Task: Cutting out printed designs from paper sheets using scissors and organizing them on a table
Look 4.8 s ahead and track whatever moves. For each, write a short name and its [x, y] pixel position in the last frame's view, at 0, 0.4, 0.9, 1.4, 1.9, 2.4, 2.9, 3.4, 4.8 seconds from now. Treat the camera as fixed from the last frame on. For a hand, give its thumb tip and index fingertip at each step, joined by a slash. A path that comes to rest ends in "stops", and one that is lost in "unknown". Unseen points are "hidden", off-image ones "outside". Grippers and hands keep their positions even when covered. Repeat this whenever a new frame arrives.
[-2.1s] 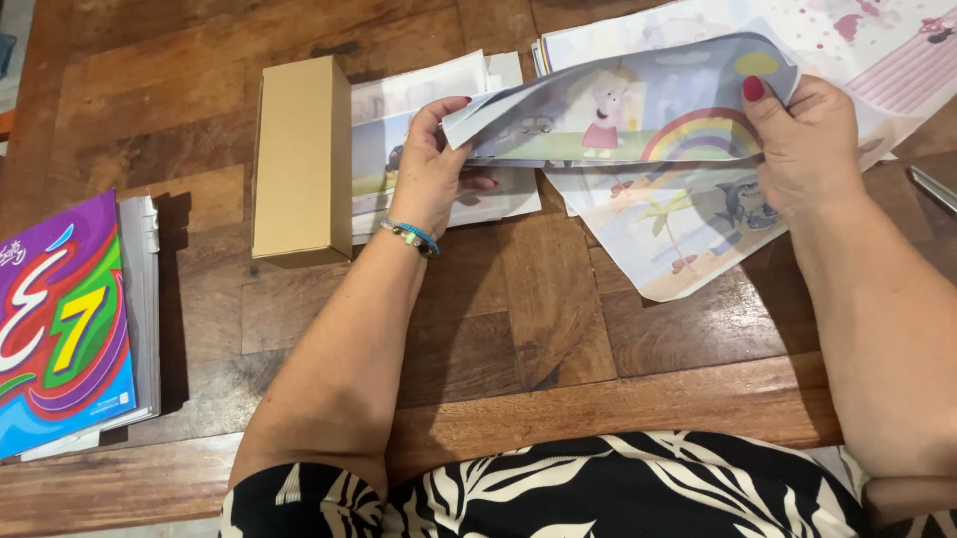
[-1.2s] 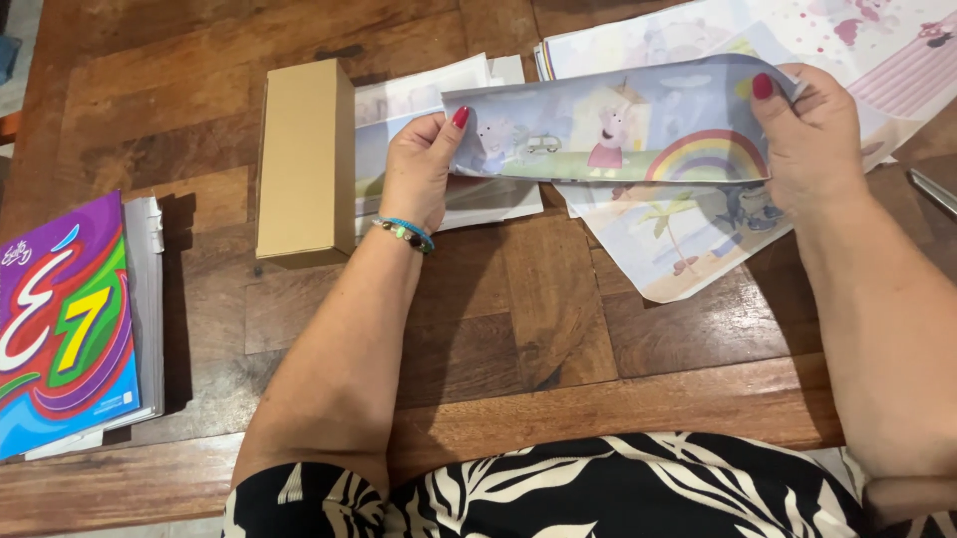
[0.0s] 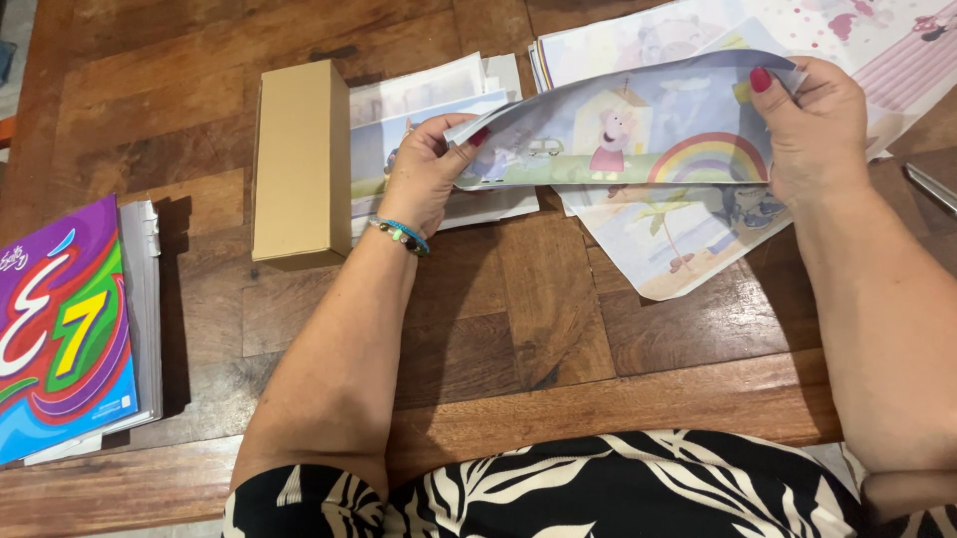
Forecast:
Peppa Pig printed strip: [621, 127] [618, 127] [620, 127] [622, 130] [622, 128] [624, 130] [619, 126] [540, 84] [407, 144]
brown cardboard box: [301, 163] [301, 163] [301, 163] [301, 163] [301, 163] [301, 163] [301, 163] [302, 145] [229, 138]
left hand: [481, 143]/[477, 120] [468, 122]/[466, 152] [480, 129]/[443, 157] [477, 132]/[475, 138] [479, 139]/[478, 121] [482, 138]/[479, 118] [431, 119]/[441, 99] [348, 176]/[262, 119] [242, 196]/[128, 111]
right hand: [751, 73]/[762, 67] [759, 65]/[761, 79] [757, 65]/[761, 69] [764, 66]/[760, 85] [763, 64]/[762, 81] [758, 64]/[758, 80] [768, 55]/[778, 72] [659, 32]/[671, 49] [479, 90]/[501, 95]

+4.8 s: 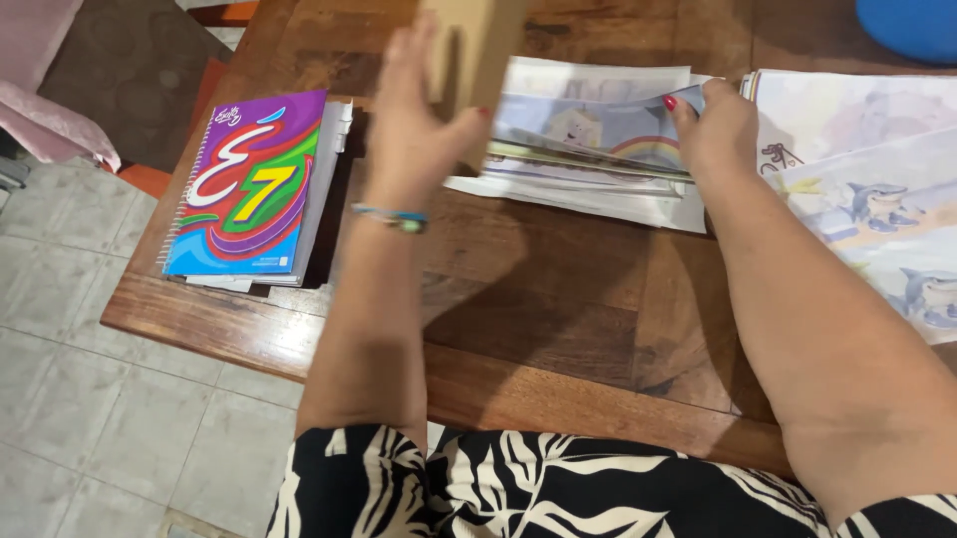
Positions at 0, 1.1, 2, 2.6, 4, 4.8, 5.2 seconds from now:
Peppa Pig printed strip: [591, 127] [585, 129] [581, 118] [552, 130] stops
brown cardboard box: [471, 67] [521, 103] [531, 99] [416, 199] stops
long sheet of cartoon prints: [890, 232] [890, 232] [890, 232] outside outside outside outside
left hand: [476, 119]/[427, 17] [534, 184]/[511, 101] [566, 165]/[532, 100] [798, 348]/[850, 323] [796, 342]/[834, 341] [809, 326]/[888, 328] [703, 422]/[757, 386]
right hand: [681, 99]/[699, 111] [688, 98]/[697, 110] [684, 165]/[698, 138] outside outside outside outside

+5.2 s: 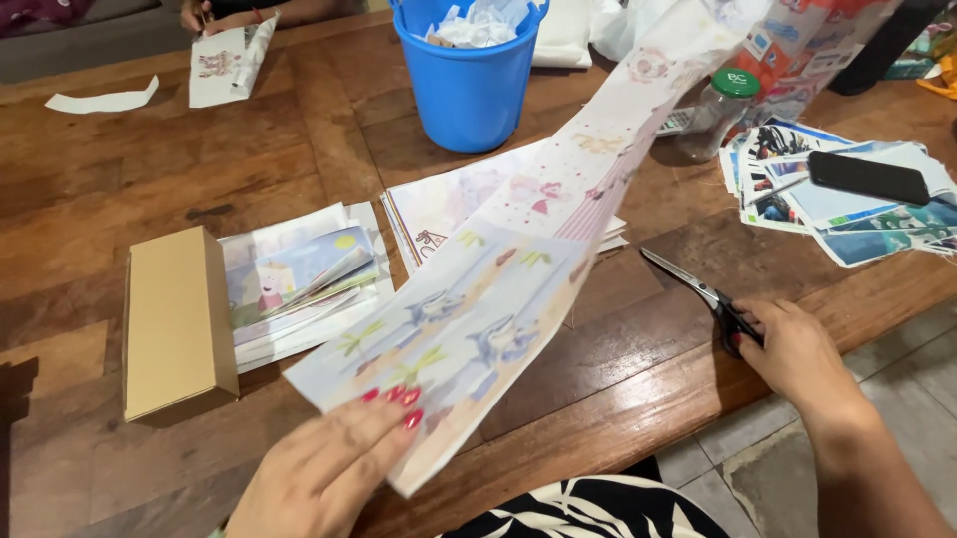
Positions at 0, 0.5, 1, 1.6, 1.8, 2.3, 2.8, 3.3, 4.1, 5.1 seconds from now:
long sheet of cartoon prints: [538, 224] [409, 351] [374, 390] [370, 400] [365, 399] [358, 399] [352, 402] [355, 397] [350, 400] [343, 402]
black-handled scissors: [713, 300] [672, 371] [572, 481] [525, 457] [525, 449] [518, 450] [523, 451] [509, 444] [485, 440] [495, 438]
left hand: [390, 476]/[413, 424] outside outside outside outside outside outside outside outside outside
right hand: [743, 341]/[738, 304] [727, 404]/[722, 356] [657, 488]/[639, 463] [602, 450]/[584, 438] [604, 447]/[587, 434] [601, 449]/[583, 435] [602, 448]/[582, 437] [587, 440]/[575, 434] [564, 426]/[552, 423] [566, 427]/[555, 424]

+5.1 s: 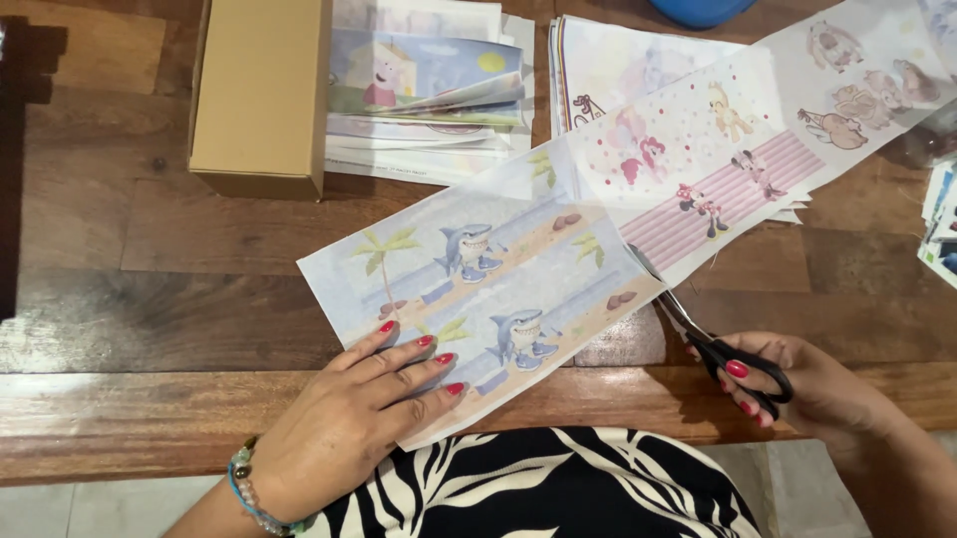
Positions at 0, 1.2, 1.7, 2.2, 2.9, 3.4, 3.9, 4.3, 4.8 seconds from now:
black-handled scissors: [700, 338] [681, 310] [685, 309] [682, 307] [689, 299] [687, 279] [674, 279] [685, 280] [658, 284]
left hand: [420, 410]/[460, 391] [415, 405]/[458, 387] [421, 425]/[461, 402] [422, 434]/[465, 409] [430, 440]/[465, 418] [431, 449]/[462, 429] [422, 444]/[455, 430] [424, 453]/[459, 437] [356, 531]/[415, 452]
right hand: [725, 366]/[696, 358] [706, 336]/[683, 339] [708, 329]/[680, 332] [700, 322]/[694, 339] [711, 316]/[713, 338] [707, 300]/[702, 320] [695, 296]/[692, 313] [702, 298]/[704, 320] [698, 307]/[679, 314]

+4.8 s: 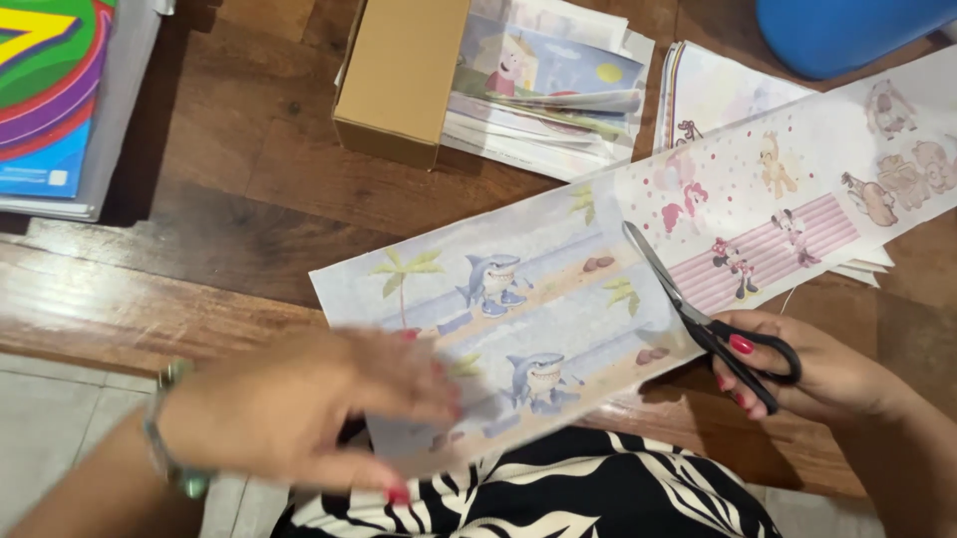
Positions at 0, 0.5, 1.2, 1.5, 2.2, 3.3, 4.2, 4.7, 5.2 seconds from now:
long sheet of cartoon prints: [665, 236] [665, 258] [667, 247] [667, 243] [664, 240] [666, 236] [731, 211] stops
black-handled scissors: [694, 318] [683, 339] [675, 319] [664, 309] [657, 296] [640, 276] hidden hidden hidden
left hand: [416, 493]/[465, 432] [566, 215]/[559, 186] [558, 247]/[565, 197] [560, 251]/[564, 199] [562, 251]/[562, 197] [559, 250]/[561, 201] [518, 206]/[530, 165] [379, 287]/[340, 277] [338, 242]/[337, 232]
right hand: [733, 346]/[710, 351] [710, 363]/[692, 367] [704, 345]/[693, 352] [687, 332]/[679, 338] [674, 323]/[669, 298] [649, 297]/[650, 276] unknown

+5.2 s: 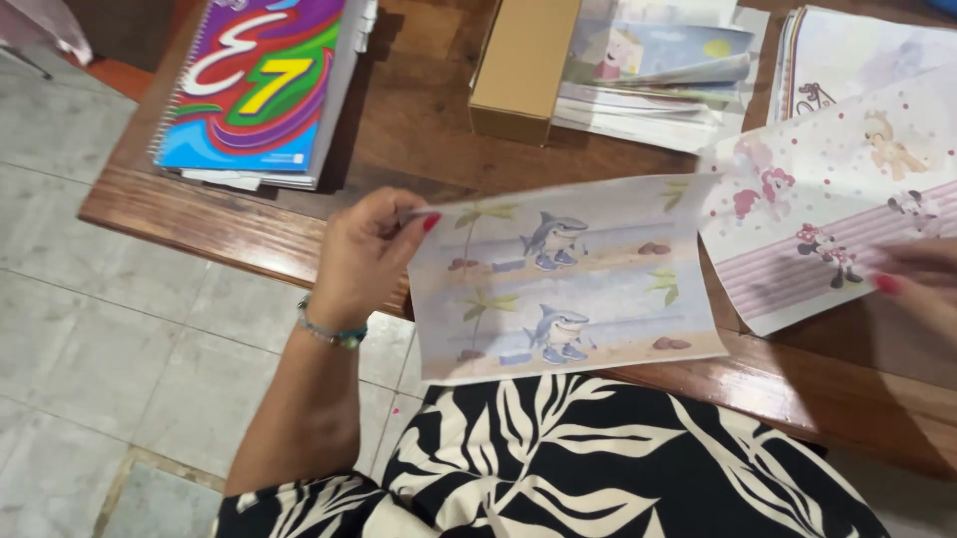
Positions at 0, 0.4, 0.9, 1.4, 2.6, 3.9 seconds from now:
shark print paper piece: [565, 281] [564, 235] [586, 232] [595, 226] [645, 57] [762, 171]
left hand: [428, 224]/[427, 216] [405, 173]/[409, 176] [426, 187]/[431, 160] [440, 196]/[431, 156] [481, 30]/outside [665, 230]/[711, 254]
right hand: [841, 273]/[837, 235] [694, 199]/[707, 166] [701, 179]/[704, 183] [712, 177]/[717, 187] [789, 13]/[797, 36] [900, 238]/[889, 229]

